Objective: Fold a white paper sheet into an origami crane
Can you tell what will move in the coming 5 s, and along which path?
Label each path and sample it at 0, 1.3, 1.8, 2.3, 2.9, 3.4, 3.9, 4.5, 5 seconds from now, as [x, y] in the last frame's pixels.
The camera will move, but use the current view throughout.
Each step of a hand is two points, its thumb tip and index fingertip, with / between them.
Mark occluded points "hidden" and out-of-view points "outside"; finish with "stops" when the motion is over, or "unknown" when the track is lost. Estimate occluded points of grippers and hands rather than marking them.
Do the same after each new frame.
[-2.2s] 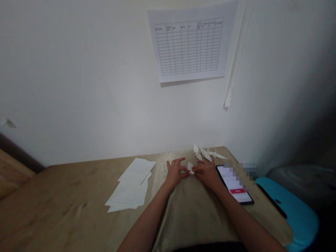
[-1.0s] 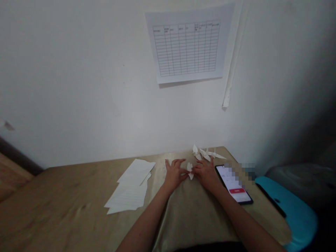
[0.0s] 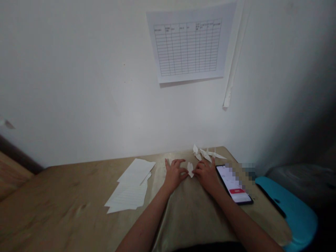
left hand: [188, 175]/[189, 174] [188, 175]/[189, 173] [189, 177]/[192, 174] [185, 171]/[185, 168] [190, 178]/[188, 168] [188, 175]/[188, 172] [189, 176]/[189, 174] [189, 179]/[189, 177] [189, 180]/[191, 178]
right hand: [195, 172]/[191, 173] [193, 172]/[193, 169] [198, 169]/[193, 163] [196, 170]/[193, 170] [194, 173]/[191, 169] [194, 173]/[193, 173] [195, 175]/[193, 175] [195, 177]/[192, 178] [195, 177]/[190, 176]

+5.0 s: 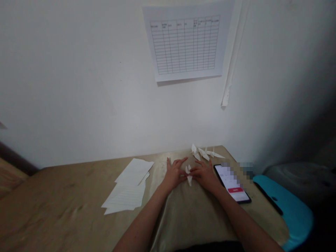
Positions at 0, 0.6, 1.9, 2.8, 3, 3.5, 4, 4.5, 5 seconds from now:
small folded white paper crane: [189, 175] [189, 175] [189, 176] [190, 175] [190, 176] [190, 176] [191, 167] stops
left hand: [187, 179]/[189, 177] [187, 178]/[189, 176] [186, 178]/[187, 176] [188, 179]/[188, 170] [188, 180]/[188, 170] [188, 179]/[188, 171] [188, 168]/[188, 164] stops
right hand: [194, 176]/[188, 176] [194, 174]/[190, 176] [194, 177]/[191, 176] [193, 172]/[191, 167] [193, 170]/[191, 167] [193, 168]/[193, 170] [194, 163]/[193, 163] [191, 165]/[191, 166] [192, 165]/[192, 165]

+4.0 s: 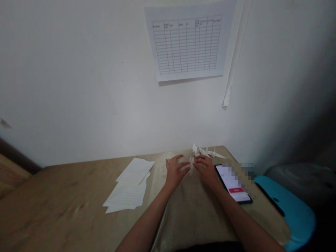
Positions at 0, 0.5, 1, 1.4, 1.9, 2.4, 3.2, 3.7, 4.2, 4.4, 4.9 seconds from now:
small folded white paper crane: [192, 167] [191, 166] [191, 167] [190, 172] [188, 175] [189, 176] [188, 175] [190, 177] [192, 172] [192, 174] [190, 176]
right hand: [195, 163]/[194, 163] [192, 165]/[192, 166] [193, 165]/[193, 165] [193, 166]/[193, 166] [193, 167]/[193, 166] [192, 168]/[193, 168] [192, 169]/[191, 168] [192, 168]/[191, 170] [195, 166]/[191, 167] [193, 167]/[191, 163] [191, 168]/[191, 167]

